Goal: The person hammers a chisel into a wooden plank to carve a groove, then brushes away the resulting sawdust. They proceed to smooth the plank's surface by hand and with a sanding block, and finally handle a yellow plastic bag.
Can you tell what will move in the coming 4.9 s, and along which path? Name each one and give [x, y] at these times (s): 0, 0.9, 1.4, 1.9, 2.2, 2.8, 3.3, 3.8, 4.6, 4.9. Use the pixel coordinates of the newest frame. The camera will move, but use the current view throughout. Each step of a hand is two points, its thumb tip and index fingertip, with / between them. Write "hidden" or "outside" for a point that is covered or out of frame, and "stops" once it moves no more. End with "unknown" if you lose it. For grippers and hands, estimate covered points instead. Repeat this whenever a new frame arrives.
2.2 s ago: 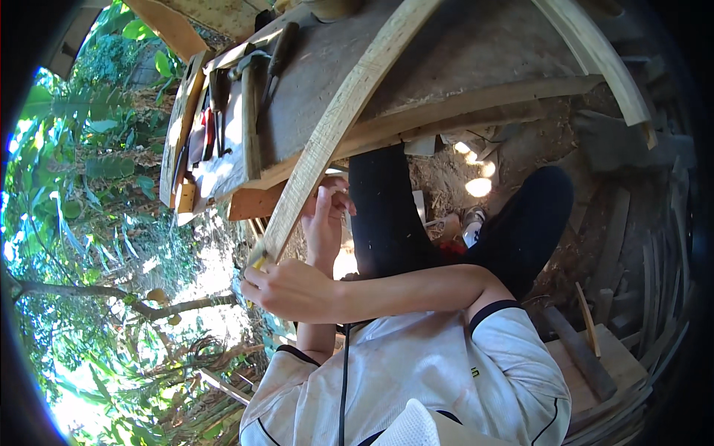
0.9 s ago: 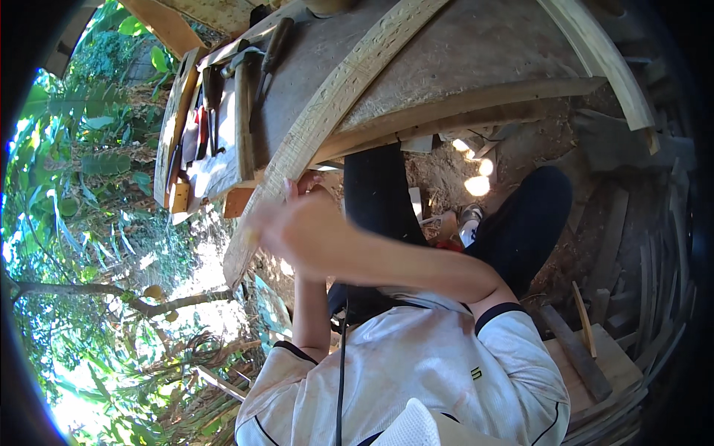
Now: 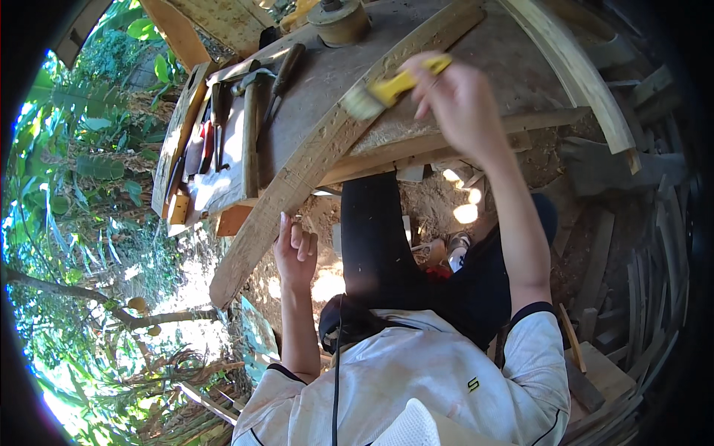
long flat wooden plank: [326, 142] [333, 136] [337, 151] [359, 152] [367, 152] [360, 170] [372, 157] [356, 163] [341, 162] [335, 167]
yellow-handled paintbrush: [393, 87] [492, 12] [455, 54] [310, 234] [231, 339] [370, 118] [294, 248] [339, 197] [392, 109] [373, 142]
left hand: [280, 217]/[290, 215] [269, 227]/[281, 226] [264, 252]/[277, 217] [317, 228]/[302, 192] [351, 230]/[334, 192] [357, 223]/[329, 180] [357, 221]/[334, 180] [344, 248]/[318, 186] [270, 233]/[290, 197] [279, 225]/[304, 211]
right hand: [419, 69]/[410, 67] [502, 19]/[494, 18] [487, 36]/[473, 35] [324, 236]/[327, 221] [248, 339]/[251, 326] [352, 138]/[357, 140] [294, 264]/[290, 253] [354, 190]/[356, 183] [413, 100]/[410, 96] [399, 120]/[399, 118]

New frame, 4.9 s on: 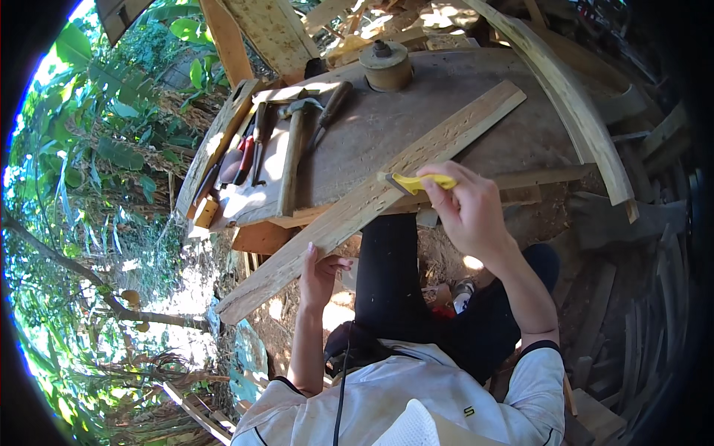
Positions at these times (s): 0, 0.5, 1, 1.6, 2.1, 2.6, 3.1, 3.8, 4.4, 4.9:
long flat wooden plank: [368, 201] [366, 197] [366, 195] [360, 207] [388, 196] [401, 183] [370, 189] [360, 181] [365, 150] [365, 150]
yellow-handled paintbrush: [415, 183] [493, 161] [517, 125] [537, 150] [394, 241] [350, 259] [435, 137] [397, 114] [482, 97] [547, 114]
left hand: [307, 245]/[332, 236] [301, 250]/[329, 243] [299, 250]/[324, 243] [311, 260]/[332, 245] [361, 268]/[355, 228] [366, 257]/[370, 232] [327, 220]/[333, 214] [258, 269]/[283, 242] [292, 287]/[313, 294] [233, 154]/[200, 153]
right hand: [440, 167]/[439, 165] [449, 154]/[451, 150] [518, 107]/[509, 102] [500, 123]/[491, 117] [366, 272]/[379, 257] [334, 237]/[340, 238] [487, 136]/[483, 129] [470, 134]/[467, 122] [485, 149]/[503, 115] [470, 147]/[498, 111]

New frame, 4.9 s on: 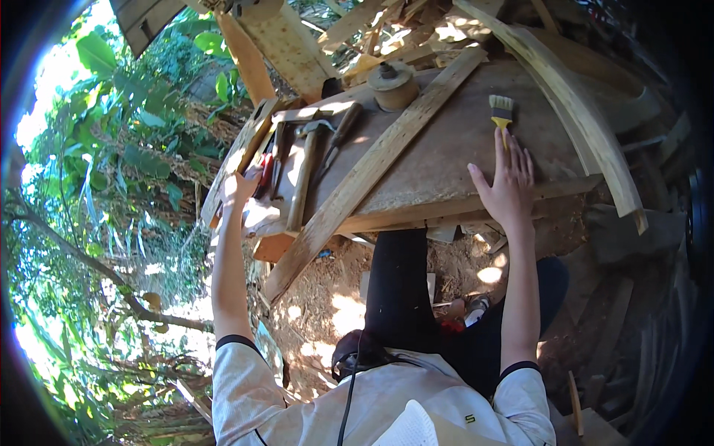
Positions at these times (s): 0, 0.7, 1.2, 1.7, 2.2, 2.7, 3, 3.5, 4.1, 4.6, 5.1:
long flat wooden plank: [370, 169] [370, 169] [370, 169] [370, 169] [411, 176] [423, 194] [422, 197] [409, 204] [410, 204] [416, 205] [423, 200]
yellow-handled paintbrush: [502, 122] [502, 122] [502, 122] [502, 122] [520, 127] [549, 153] stops
round sandpaper disc: [251, 178] [275, 172] [276, 143] [442, 224] [526, 160] [491, 127] [486, 130] [431, 163] [431, 168] [500, 99] [515, 81]
left hand: [274, 167]/[245, 165] [282, 174]/[264, 186] [279, 152]/[271, 155] [411, 234]/[403, 202] [393, 210]/[386, 182] [385, 246]/[394, 206] [380, 256]/[374, 214] [370, 270]/[358, 222] [376, 271]/[360, 223] stops
right hand: [484, 166]/[509, 129] [493, 167]/[511, 141] [483, 170]/[495, 147] [449, 226]/[442, 216] [521, 173]/[508, 151] [481, 146]/[472, 133] [477, 149]/[466, 140] [448, 169]/[435, 161] [458, 170]/[438, 163] [494, 123]/[494, 115] [508, 93]/[509, 92]

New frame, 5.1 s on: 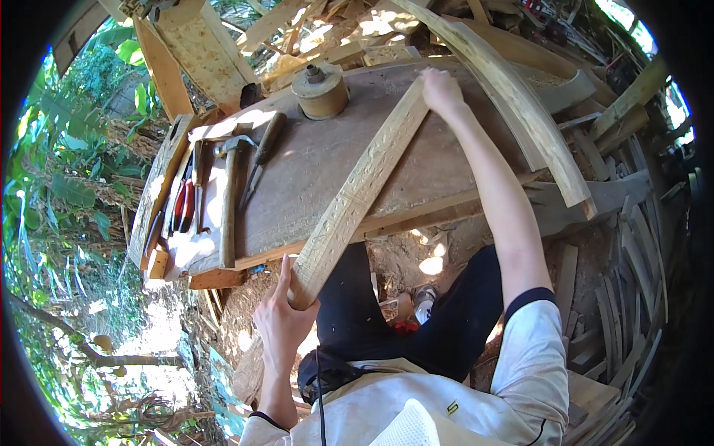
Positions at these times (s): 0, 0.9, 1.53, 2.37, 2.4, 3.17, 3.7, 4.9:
long flat wooden plank: [341, 219] [331, 221] [326, 223] [320, 241] [321, 237] [324, 217] [323, 226] [323, 212]
round sandpaper disc: [431, 76] [390, 109] [358, 152] [333, 212] [349, 190] [316, 235] [304, 309] [319, 245]
left hand: [310, 303]/[281, 257] [327, 269]/[280, 232] [314, 297]/[275, 268] [301, 331]/[265, 308] [300, 333]/[264, 311] [298, 344]/[271, 320] [304, 348]/[274, 314] [294, 344]/[263, 323]
right hand: [417, 86]/[417, 85] [384, 116]/[377, 109] [364, 167]/[346, 158] [330, 244]/[318, 230] [340, 218]/[331, 203] [308, 287]/[297, 269] [315, 301]/[299, 288] [321, 260]/[306, 246]

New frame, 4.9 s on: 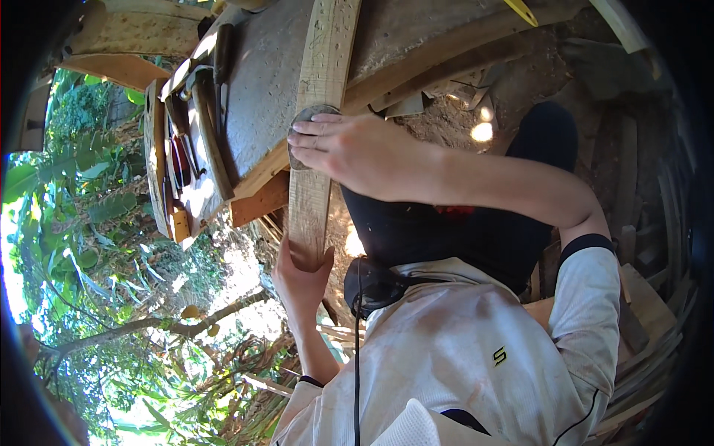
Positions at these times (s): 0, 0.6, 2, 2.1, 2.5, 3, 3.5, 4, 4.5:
long flat wooden plank: [320, 95] [320, 87] [325, 94] [326, 102] [330, 82] [328, 75] [334, 85] [332, 82] [338, 90]
round sandpaper disc: [315, 134] [349, 9] [348, 2] [335, 53] [322, 107] [323, 79] outside [320, 121] outside
left hand: [329, 255]/[292, 238] [317, 251]/[282, 238] [318, 263]/[289, 248] [320, 259]/[289, 247] [322, 250]/[296, 244] [323, 252]/[294, 240] [323, 248]/[293, 237] [329, 249]/[301, 238] [322, 262]/[299, 262]
right hand: [321, 152]/[300, 141] [341, 67]/[323, 58] [353, 44]/[338, 38] [341, 84]/[321, 81] [336, 113]/[315, 112] [342, 84]/[330, 85] [363, 44]/[346, 37] [330, 113]/[311, 109] outside

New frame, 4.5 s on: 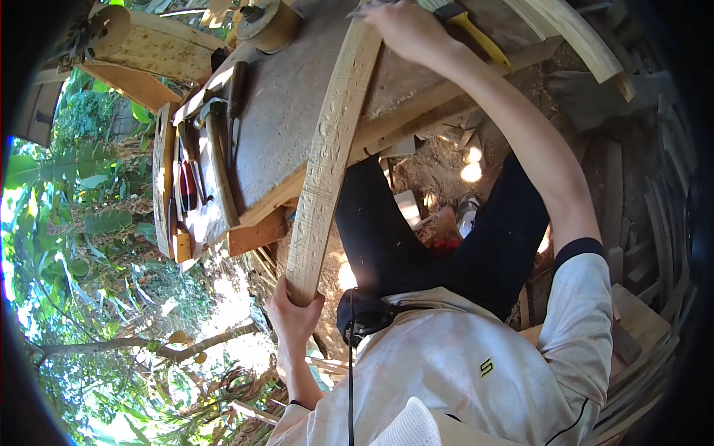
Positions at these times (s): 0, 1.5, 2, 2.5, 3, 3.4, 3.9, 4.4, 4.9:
long flat wooden plank: [334, 134] [325, 104] [319, 123] [319, 140] [312, 138] [314, 152] [318, 159] [329, 157] [344, 138]
round sandpaper disc: [374, 11] [312, 133] [320, 100] [332, 54] [310, 161] [305, 218] [308, 229] [312, 235] [313, 180]
left hand: [317, 292]/[295, 292] [325, 239]/[295, 238] [330, 228]/[296, 223] [326, 256]/[296, 256] [331, 257]/[303, 258] [330, 270]/[304, 268] [337, 282]/[308, 268] [343, 289]/[317, 276] [335, 315]/[324, 292]
right hand: [368, 41]/[360, 37] [327, 136]/[307, 132] [340, 105]/[318, 100] [343, 87]/[328, 83] [330, 167]/[308, 162] [325, 203]/[305, 202] [331, 232]/[302, 225] [337, 249]/[312, 238] [336, 220]/[321, 205]

